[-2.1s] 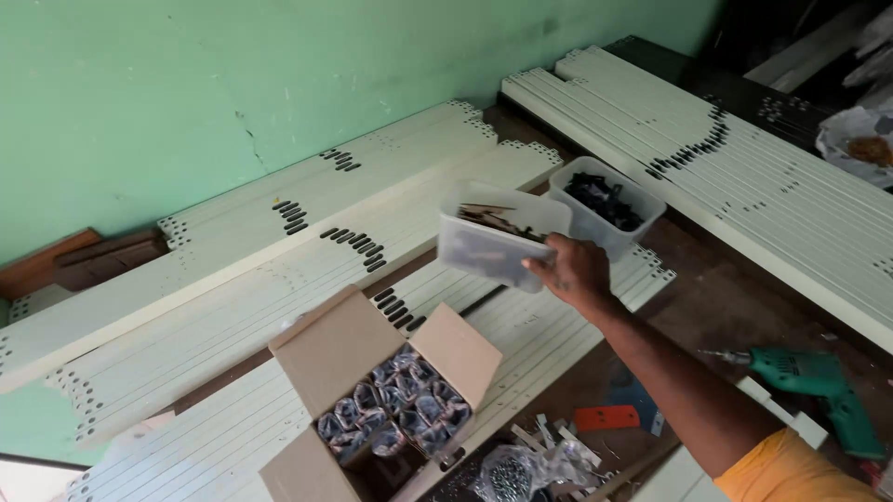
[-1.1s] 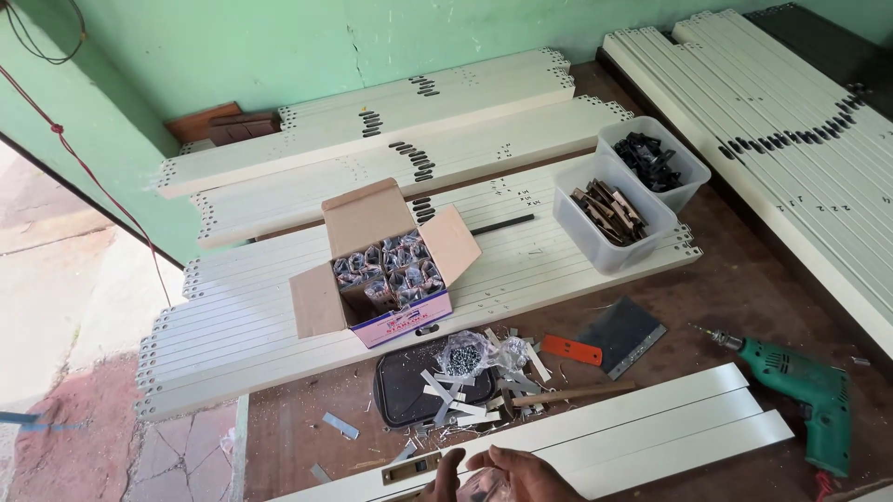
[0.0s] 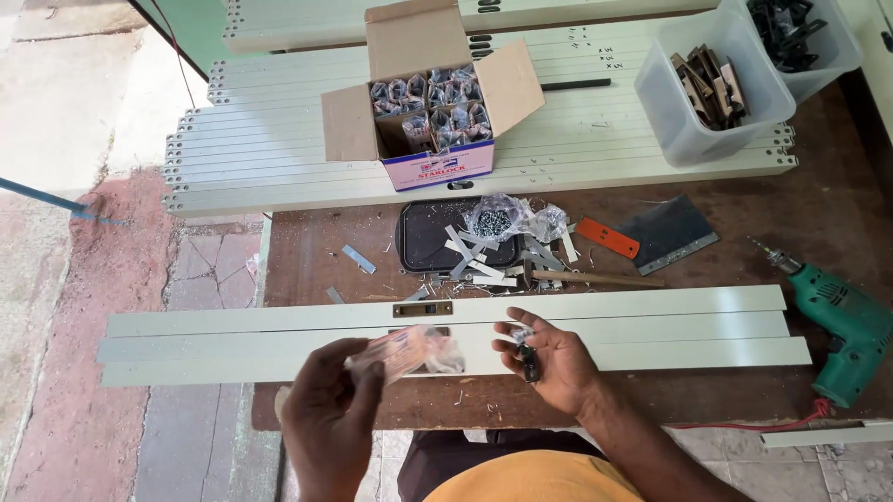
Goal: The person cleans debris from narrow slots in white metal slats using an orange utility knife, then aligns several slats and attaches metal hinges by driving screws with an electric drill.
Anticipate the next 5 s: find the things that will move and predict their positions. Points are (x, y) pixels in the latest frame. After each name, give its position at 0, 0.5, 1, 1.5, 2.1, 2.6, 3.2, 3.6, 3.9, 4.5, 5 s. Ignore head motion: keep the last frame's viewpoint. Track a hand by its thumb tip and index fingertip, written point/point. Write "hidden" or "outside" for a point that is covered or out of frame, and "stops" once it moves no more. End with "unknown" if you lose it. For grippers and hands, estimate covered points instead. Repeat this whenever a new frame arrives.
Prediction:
small black latch piece: (527, 360) (703, 182) (788, 54) hidden hidden hidden hidden hidden hidden hidden hidden
clear plastic bag of screws: (502, 220) (502, 220) (502, 220) (502, 220) (489, 221) (471, 222) (479, 222) stops
handful of small screws: hidden hidden hidden hidden hidden hidden (454, 281) (461, 292) (464, 294) (455, 312) (454, 312)
right hand: (527, 334)/(508, 315) (718, 150)/(713, 132) (779, 58)/(823, 34) (669, 224)/(673, 211) (498, 205)/(495, 199) (474, 239)/(469, 226) (459, 276)/(452, 268) (495, 266)/(484, 261) (503, 274)/(485, 267) (468, 306)/(453, 301) (467, 304)/(455, 302)

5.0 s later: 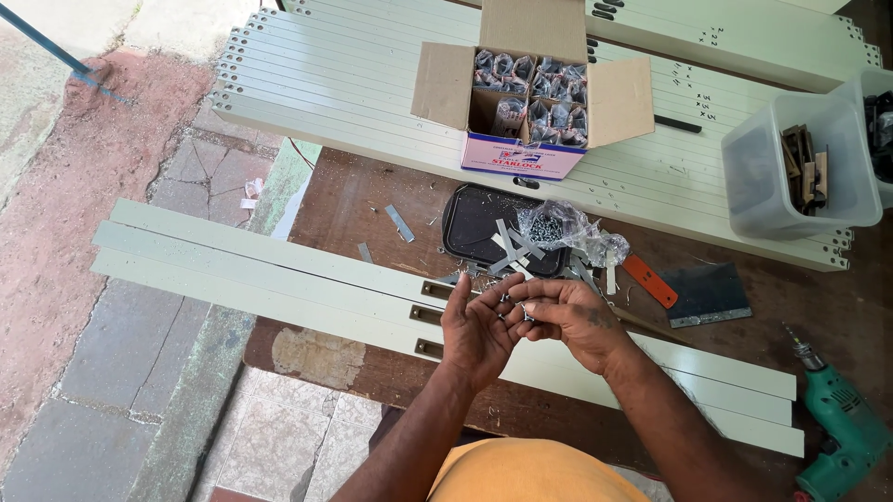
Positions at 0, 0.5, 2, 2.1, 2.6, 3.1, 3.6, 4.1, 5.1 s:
green electric drill: (844, 414) (844, 414) hidden outside (503, 450) (506, 453) (515, 453) (537, 433) (466, 323)
handful of small screws: (513, 307) (502, 313) hidden hidden (433, 297) (423, 293) (430, 296) hidden hidden
left hand: (460, 276)/(521, 281) (471, 285)/(515, 285) (450, 304)/(462, 309) (450, 309)/(462, 311) (444, 274)/(452, 278) (434, 270)/(441, 275) (439, 276)/(441, 282) (435, 302)/(438, 292) (441, 305)/(437, 296)
right hand: (530, 303)/(514, 296) (558, 241)/(552, 232) unknown

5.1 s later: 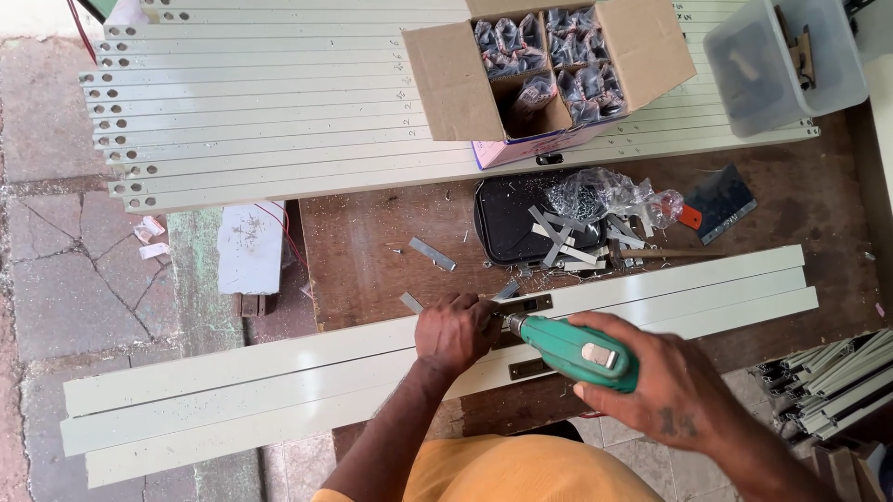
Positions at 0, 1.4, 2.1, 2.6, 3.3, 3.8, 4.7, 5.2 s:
green electric drill: (578, 350) (554, 325) (720, 368) (686, 443) (652, 431) (655, 430) (690, 398) (645, 366)
left hand: (500, 319)/(487, 309) (500, 316)/(488, 311) (470, 287)/(471, 276) (499, 306)/(504, 313) (515, 311)/(520, 307) (517, 315)/(523, 314) (539, 313)/(531, 301) (538, 315)/(532, 305)
right hand: (571, 390)/(577, 317) (567, 368)/(544, 292) (726, 424)/(712, 339) (703, 492)/(697, 411) (667, 479)/(665, 400) (668, 477)/(666, 399) (695, 435)/(705, 370) (639, 399)/(656, 345)

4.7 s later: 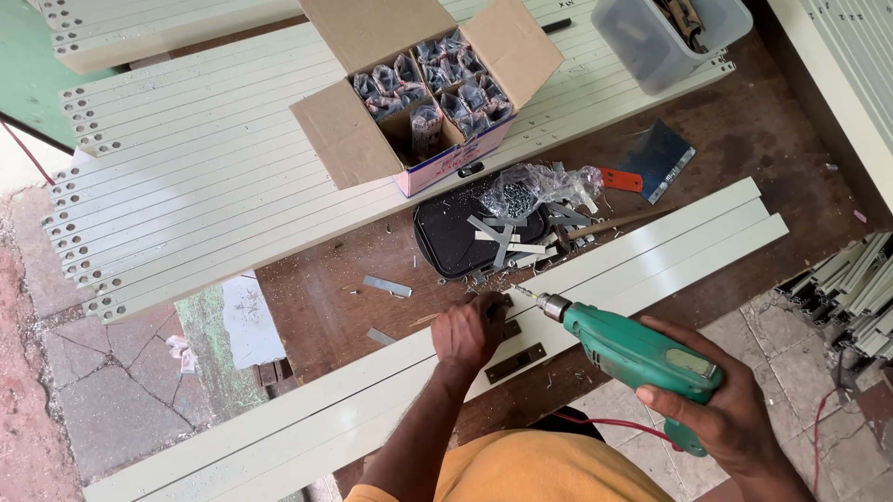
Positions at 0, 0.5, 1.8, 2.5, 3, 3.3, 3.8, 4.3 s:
green electric drill: (639, 357) (592, 337) (550, 298) (652, 307) (638, 388) (637, 397) (629, 399) (629, 400)
left hand: (504, 311)/(497, 301) (503, 313)/(498, 305) (502, 311)/(500, 305) (469, 299)/(470, 287) (472, 315)/(466, 293) (481, 313)/(474, 287) (473, 312)/(475, 283) (476, 310)/(473, 276)
right hand: (647, 393)/(650, 325) (589, 371)/(602, 314) (572, 331)/(537, 270) (660, 354)/(655, 281) (660, 434)/(646, 353) (656, 444)/(643, 366) (648, 443)/(637, 366) (647, 443)/(636, 366)

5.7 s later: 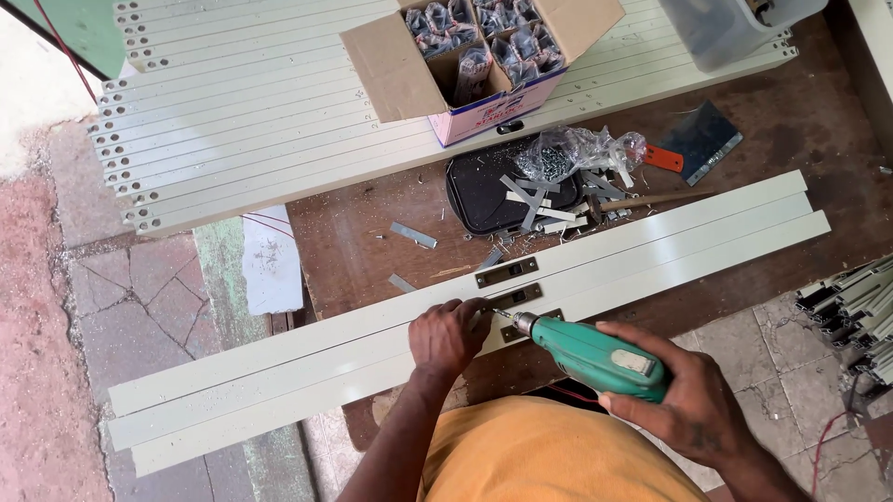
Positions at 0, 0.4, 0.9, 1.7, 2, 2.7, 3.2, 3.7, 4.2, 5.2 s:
green electric drill: (597, 358) (574, 347) (550, 331) (531, 301) (622, 282) (676, 379) (667, 384) (669, 388) (672, 385) (622, 334)
left hand: (490, 318)/(481, 305) (489, 320)/(481, 304) (492, 323)/(486, 310) (494, 324)/(487, 313) (472, 304)/(467, 299) (507, 290)/(509, 287) (512, 293)/(514, 289) (513, 288)/(524, 292) (514, 289)/(527, 290) (525, 303)/(514, 294)
right hand: (606, 402)/(605, 327) (576, 391)/(574, 313) (568, 371)/(534, 299) (555, 342)/(524, 279) (638, 345)/(620, 261) (690, 423)/(686, 351) (681, 431)/(677, 358) (683, 437)/(677, 362) (685, 432)/(679, 357) (617, 370)/(628, 302)

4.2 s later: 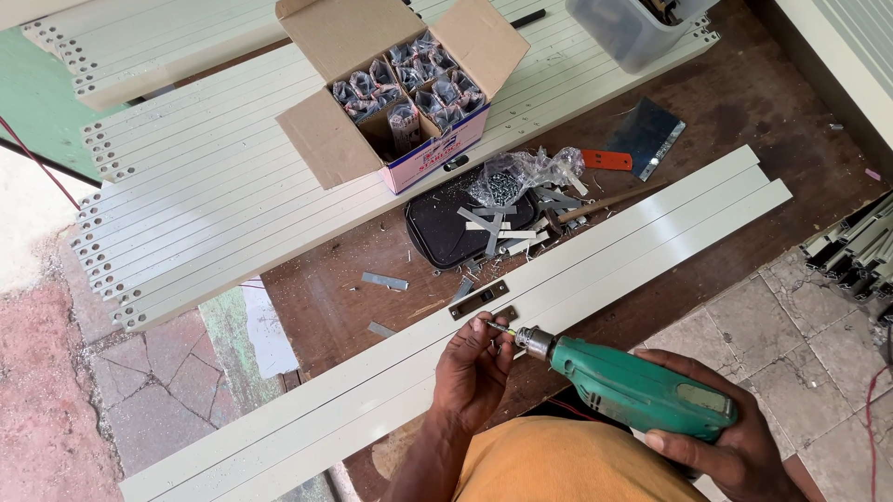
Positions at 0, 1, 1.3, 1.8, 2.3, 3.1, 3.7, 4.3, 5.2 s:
green electric drill: (642, 390) (585, 348) (552, 341) (550, 319) (542, 315) (621, 326) (621, 377) (621, 385) (591, 391)
left hand: (478, 321)/(491, 319) (505, 328)/(494, 321) (504, 331)/(500, 321) (505, 326)/(501, 322) (506, 326)/(499, 324) (468, 317)/(471, 298) (459, 306)/(471, 286) (468, 309)/(472, 282) (499, 362)/(485, 349)
right hand: (659, 437)/(647, 360) (585, 385)/(587, 315) (566, 379)/(553, 306) (570, 355)/(538, 292) (567, 349)/(533, 285) (630, 366)/(626, 295) (639, 414)/(629, 344) (637, 426)/(627, 354) (599, 430)/(597, 352)

